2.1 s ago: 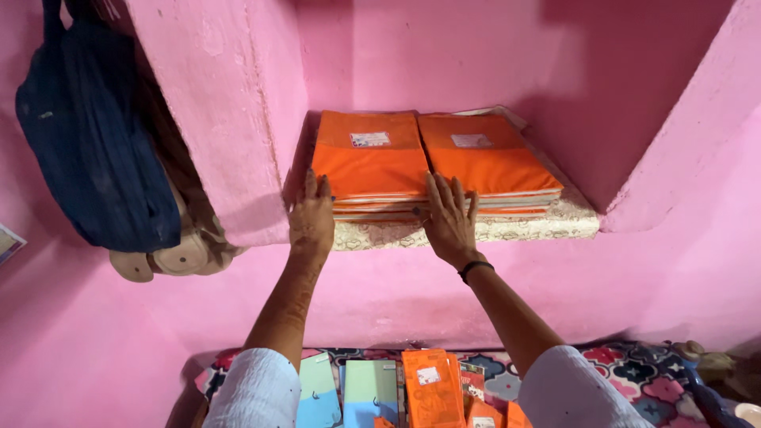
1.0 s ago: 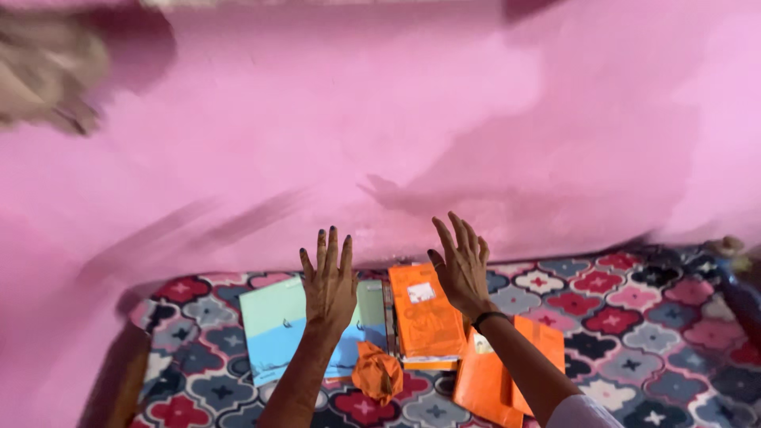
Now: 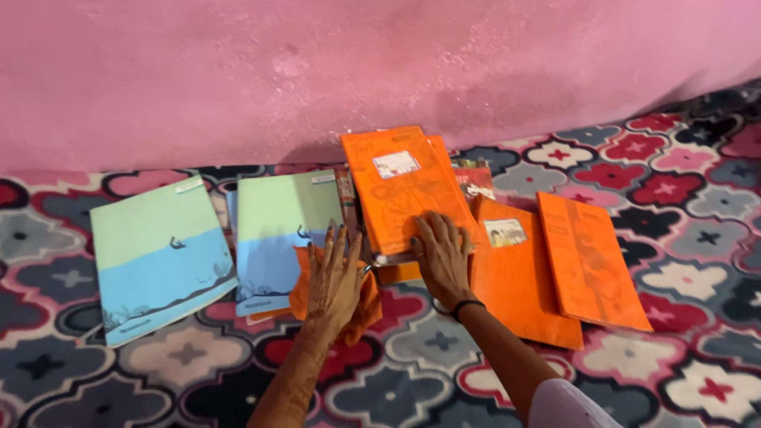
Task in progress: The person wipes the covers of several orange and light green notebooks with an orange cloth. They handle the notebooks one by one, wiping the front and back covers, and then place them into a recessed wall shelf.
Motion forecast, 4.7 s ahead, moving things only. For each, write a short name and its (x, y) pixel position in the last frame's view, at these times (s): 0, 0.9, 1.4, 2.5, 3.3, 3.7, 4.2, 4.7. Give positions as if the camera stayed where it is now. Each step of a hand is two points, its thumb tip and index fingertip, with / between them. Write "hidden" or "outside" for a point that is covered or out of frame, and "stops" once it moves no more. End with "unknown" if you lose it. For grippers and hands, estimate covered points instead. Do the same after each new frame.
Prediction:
orange notebook with a tilted picture label: (517, 273) (513, 265) (527, 257) (384, 199) (264, 275) (275, 276) (286, 274) (291, 272)
crumpled orange cloth: (337, 294) (337, 294) (337, 294) (337, 294) (339, 295) (349, 281) (286, 276) (278, 233)
left hand: (365, 270)/(357, 234) (482, 288)/(459, 279) (500, 277)/(475, 258) (341, 228)/(316, 223) (233, 306)/(207, 306) (230, 306)/(222, 299) (246, 297)/(241, 290) (233, 278)/(226, 277)
right hand: (416, 243)/(421, 218) (509, 282)/(516, 258) (526, 281)/(532, 257) (444, 225)/(440, 231) (344, 293)/(340, 255) (366, 284)/(349, 260) (311, 292)/(300, 245) (283, 255)/(268, 225)

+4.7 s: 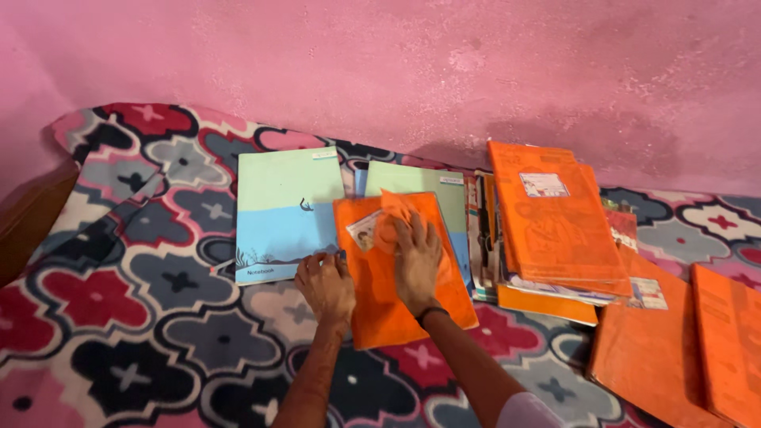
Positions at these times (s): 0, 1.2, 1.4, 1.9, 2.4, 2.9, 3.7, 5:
orange notebook with a tilted picture label: (402, 271) (400, 272) (402, 270) (399, 270) (394, 267) (393, 271) (393, 281) (354, 278)
crumpled orange cloth: (402, 229) (395, 217) (397, 237) (395, 307) (392, 309) (386, 277) (459, 282) (418, 295)
left hand: (340, 260)/(333, 256) (344, 268)/(337, 262) (346, 269)/(337, 266) (337, 281)/(329, 272) (347, 280)/(337, 271) (363, 279)/(339, 257) (392, 301)/(366, 274) (381, 260)/(363, 243)
right hand: (395, 252)/(390, 219) (393, 249)/(388, 218) (388, 269)/(387, 237) (387, 337)/(376, 302) (377, 344)/(367, 309) (384, 309)/(373, 279) (462, 290)/(470, 264) (433, 282)/(408, 273)

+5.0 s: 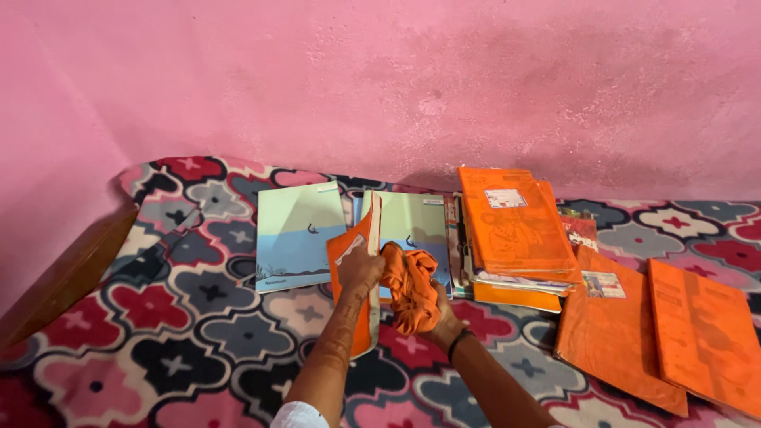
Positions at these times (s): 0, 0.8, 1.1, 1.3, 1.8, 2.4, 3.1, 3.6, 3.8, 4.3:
orange notebook with a tilted picture label: (357, 276) (406, 260) (391, 274) (386, 280) (392, 284) (390, 284) (393, 284) (391, 284) stops
crumpled orange cloth: (410, 287) (447, 237) (407, 250) (385, 256) (416, 228) (402, 237) (365, 322) (377, 271) (361, 256) (396, 229)
left hand: (377, 259)/(363, 248) (391, 260)/(387, 243) (353, 271)/(353, 261) (340, 274)/(344, 271) (345, 283)/(344, 283) (345, 285)/(344, 283) (330, 267)/(344, 292) (331, 262)/(339, 276) (328, 269)/(338, 291) (333, 273)/(337, 278)
right hand: (425, 277)/(403, 271) (454, 243)/(460, 235) (408, 274)/(416, 251) (384, 288)/(386, 255) (402, 245)/(405, 222) (388, 262)/(387, 235) (371, 354)/(357, 322) (387, 301)/(383, 266) (394, 279)/(365, 258) (395, 267)/(388, 244)

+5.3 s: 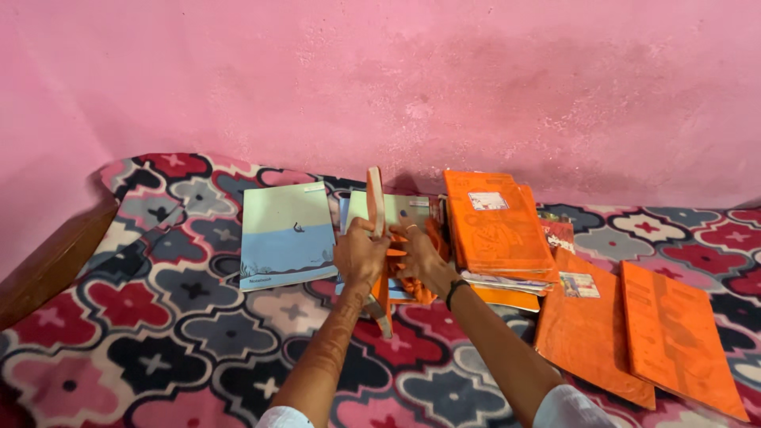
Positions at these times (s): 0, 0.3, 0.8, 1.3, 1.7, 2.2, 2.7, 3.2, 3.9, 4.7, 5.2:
orange notebook with a tilted picture label: (378, 252) (405, 254) (398, 242) (395, 237) (410, 232) (403, 220) (390, 211) (400, 194) (397, 136) outside hidden
left hand: (389, 236)/(372, 230) (404, 243)/(398, 235) (355, 238)/(357, 239) (360, 232)/(353, 215) (374, 223)/(368, 201) (370, 212)/(366, 198) (356, 200)/(348, 187) (355, 229)/(343, 211) (346, 196)/(324, 169) outside unknown
right hand: (407, 220)/(394, 231) (406, 234)/(404, 236) (438, 234)/(427, 208) (455, 235)/(442, 216) (371, 209)/(377, 163) (461, 213)/(454, 212) (440, 234)/(441, 218) (446, 218)/(449, 202) (446, 186)/(455, 167) outside outside

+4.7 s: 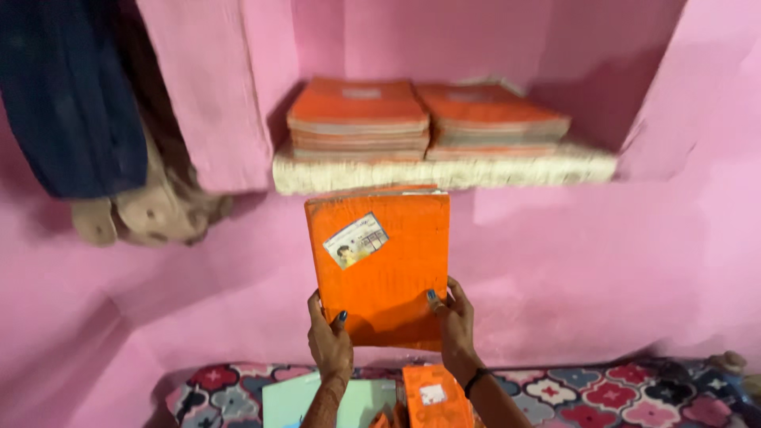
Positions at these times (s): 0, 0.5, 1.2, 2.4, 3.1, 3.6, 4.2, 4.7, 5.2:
orange notebook with a tilted picture label: (380, 269) (430, 194) (487, 125) (467, 115) (466, 116) (473, 119) stops
left hand: (337, 317)/(320, 289) (383, 240)/(358, 211) (429, 142)/(403, 140) (424, 160)/(423, 138) (422, 162)/(423, 140) (419, 179)/(416, 133) (416, 204)/(403, 147) (388, 237)/(377, 182) (368, 326)/(356, 286)
right hand: (430, 298)/(433, 277) (484, 227)/(485, 207) (544, 162)/(554, 144) (527, 157)/(516, 138) (526, 163)/(514, 140) (511, 181)/(527, 128) (473, 185)/(491, 143) (428, 232)/(434, 186) (420, 314)/(421, 279)

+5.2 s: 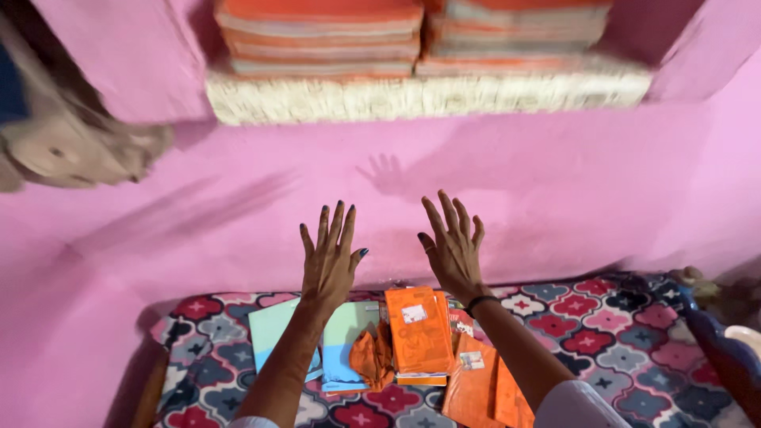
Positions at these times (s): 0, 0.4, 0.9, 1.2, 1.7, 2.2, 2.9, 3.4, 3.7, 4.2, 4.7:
crumpled orange cloth: (372, 355) (372, 355) (372, 355) (372, 355) (381, 345) (381, 341) (383, 358) (393, 350) (397, 352) (399, 349) (388, 353)
light green and blue notebook: (350, 345) (350, 345) (350, 345) (350, 345) (350, 345) (359, 333) (356, 342) (340, 338) (346, 358) (358, 368) (362, 360)
left hand: (365, 251)/(351, 208) (368, 303)/(359, 275) (369, 350)/(363, 328) (374, 357)/(366, 336) (365, 361)/(360, 341) (350, 362)/(333, 350) (337, 352)/(329, 350) (326, 364)/(325, 357) (347, 362)/(347, 354) (386, 380)/(377, 370) (341, 374)/(320, 366)
right hand: (422, 236)/(425, 199) (427, 294)/(431, 270) (409, 337)/(411, 319) (407, 349)/(406, 331) (379, 364)/(379, 340) (371, 363)/(373, 346) (385, 381)/(378, 364) (400, 363)/(391, 350) (402, 360)/(393, 347) (404, 359)/(398, 345) (385, 373)/(381, 356)

